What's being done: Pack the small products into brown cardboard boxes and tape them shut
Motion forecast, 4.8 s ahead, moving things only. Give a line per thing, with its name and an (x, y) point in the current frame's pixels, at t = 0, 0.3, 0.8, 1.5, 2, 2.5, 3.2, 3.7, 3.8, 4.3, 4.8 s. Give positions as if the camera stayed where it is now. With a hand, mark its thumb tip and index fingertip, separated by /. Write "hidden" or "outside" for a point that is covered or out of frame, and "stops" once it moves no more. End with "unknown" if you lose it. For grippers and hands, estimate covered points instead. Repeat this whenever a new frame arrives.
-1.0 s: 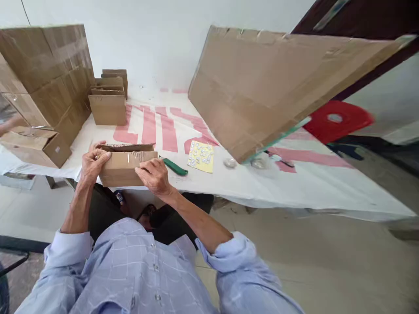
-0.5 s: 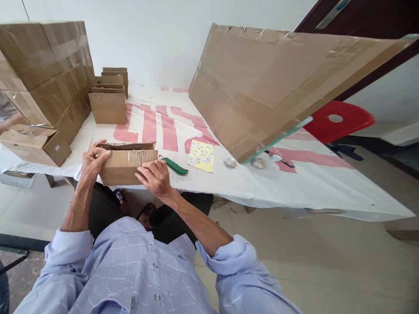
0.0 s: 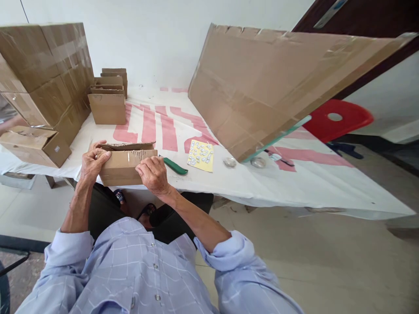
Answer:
purple soft packet: hidden hidden hidden (129, 164) (129, 164) (129, 164) (129, 164) (127, 165) (126, 165) (128, 164) (133, 146)
left hand: (111, 153)/(106, 158) (111, 153)/(107, 158) (111, 155)/(107, 158) (97, 150)/(107, 150) (117, 168)/(111, 151) (107, 158)/(106, 144) (95, 173)/(91, 151) (108, 178)/(94, 148) (108, 177)/(93, 148) (114, 176)/(100, 145) (117, 175)/(102, 143)
right hand: (138, 165)/(138, 172) (139, 169)/(139, 176) (145, 159)/(142, 149) (145, 176)/(142, 180) (139, 168)/(139, 172) (143, 158)/(147, 160) (143, 169)/(142, 165) (140, 166)/(139, 166) (139, 162)/(139, 165) (140, 162)/(139, 164) (148, 130)/(146, 134)

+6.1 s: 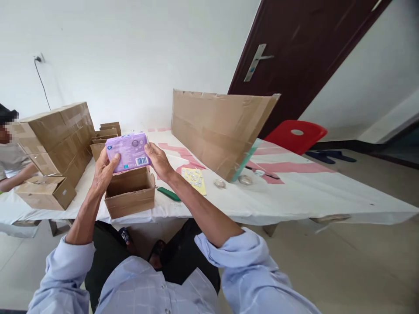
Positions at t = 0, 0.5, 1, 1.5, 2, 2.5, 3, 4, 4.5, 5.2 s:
small brown cardboard box: (130, 194) (130, 194) (130, 194) (133, 190) (135, 193) (135, 190) (120, 171) (110, 158) (114, 150) (110, 158)
purple soft packet: (128, 152) (133, 156) (127, 134) (111, 153) (108, 168) (114, 166) (114, 160) hidden hidden hidden
left hand: (119, 154)/(118, 146) (127, 153)/(127, 156) (120, 143)/(118, 128) (108, 163)/(101, 152) (107, 176)/(101, 169) (111, 172)/(109, 162) (78, 174)/(75, 175) (118, 168)/(115, 173) (120, 159)/(117, 165) (122, 181)/(121, 177)
right hand: (142, 143)/(136, 147) (142, 149)/(136, 155) (135, 138)/(136, 124) (144, 176)/(142, 172) (150, 180)/(146, 180) (150, 176)/(146, 178) (134, 162)/(131, 165) (168, 197)/(166, 192) (172, 196)/(168, 191) (173, 199)/(170, 194)

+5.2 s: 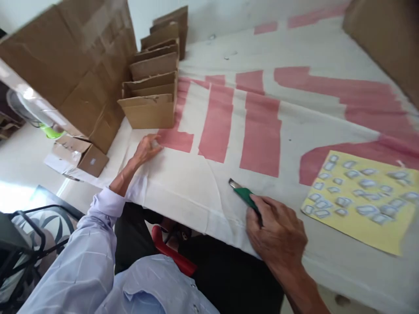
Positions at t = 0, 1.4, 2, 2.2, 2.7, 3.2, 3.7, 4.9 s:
small brown cardboard box: (82, 155) (85, 154) (99, 158) (104, 160) (118, 164) (169, 180) (171, 184) (174, 187)
green utility knife: (246, 196) (238, 193) (238, 191) (237, 192) (238, 191) (240, 192) (269, 232) (214, 211)
left hand: (159, 147)/(159, 140) (80, 153)/(79, 150) (69, 151)/(67, 149) (78, 154)/(80, 154) (94, 164)/(92, 158) (130, 191)/(128, 176) (137, 199)/(135, 181) (141, 208)/(143, 181)
right hand: (251, 206)/(247, 193) (244, 203)/(240, 192) (244, 203)/(239, 190) (245, 202)/(240, 189) (245, 202)/(239, 189) (246, 202)/(240, 187) (225, 215)/(214, 195) (209, 213)/(204, 208)

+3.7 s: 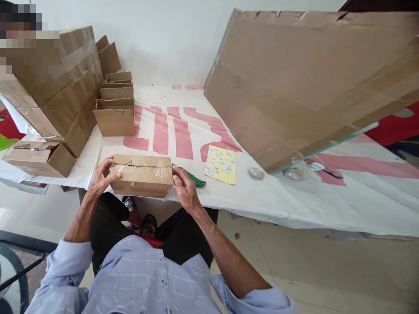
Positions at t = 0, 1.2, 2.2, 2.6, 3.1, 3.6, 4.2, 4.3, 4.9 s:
green utility knife: (194, 180) (168, 164) (201, 147) (183, 175) hidden hidden hidden hidden (201, 176)
left hand: (122, 174)/(117, 166) (125, 182)/(123, 166) (125, 181)/(122, 160) (128, 189)/(120, 159) (133, 188)/(123, 159) (133, 189)/(123, 159) (133, 190)/(123, 160) (133, 189)/(123, 160) (128, 176)/(125, 162)
right hand: (175, 176)/(168, 170) (166, 166)/(164, 168) (196, 152)/(195, 154) (185, 169)/(182, 168) (163, 166)/(158, 168) (163, 165)/(161, 172) (168, 168)/(162, 172) (169, 170)/(164, 174) (170, 171)/(166, 175)

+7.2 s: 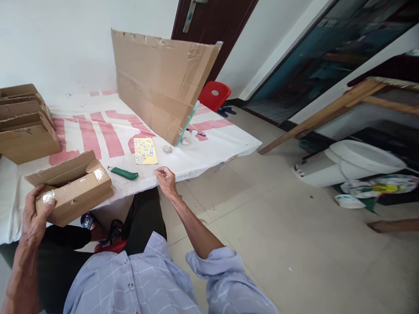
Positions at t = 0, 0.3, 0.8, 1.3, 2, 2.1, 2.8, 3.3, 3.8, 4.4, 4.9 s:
scrap of clear tape: (156, 172) (164, 163) (169, 148) hidden hidden hidden hidden hidden hidden hidden hidden
right hand: (155, 171)/(157, 173) (163, 163)/(165, 164) (168, 149)/(169, 149) (167, 148)/(170, 146) (165, 151)/(167, 147) (166, 151)/(166, 146) (167, 150)/(165, 147) (170, 149)/(166, 149) (166, 150)/(164, 152) stops

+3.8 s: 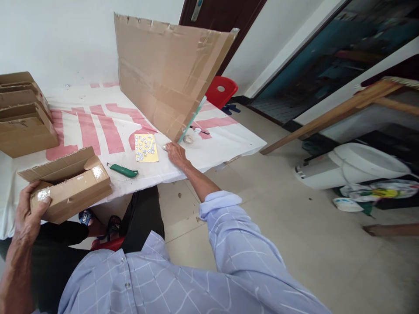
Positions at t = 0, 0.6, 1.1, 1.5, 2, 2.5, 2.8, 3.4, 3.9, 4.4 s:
small brown cardboard box: (70, 187) (71, 186) (76, 190) (75, 193) (70, 200) (71, 201) (76, 199) (73, 197) stops
left hand: (49, 196)/(38, 182) (49, 196)/(39, 182) (52, 202)/(41, 185) (54, 221)/(42, 188) (56, 230)/(44, 191) (41, 231)/(43, 192) (54, 229)/(44, 191) (63, 206)/(59, 195) (53, 198)/(58, 193) (54, 197)/(59, 191)
right hand: (167, 147)/(165, 149) (164, 148)/(164, 146) (165, 151)/(166, 149) (146, 150)/(144, 145) (83, 195)/(80, 192) (95, 210)/(96, 214) (97, 215)/(99, 215) (84, 211)/(88, 206) (77, 200)/(83, 204) (76, 208)/(88, 203)

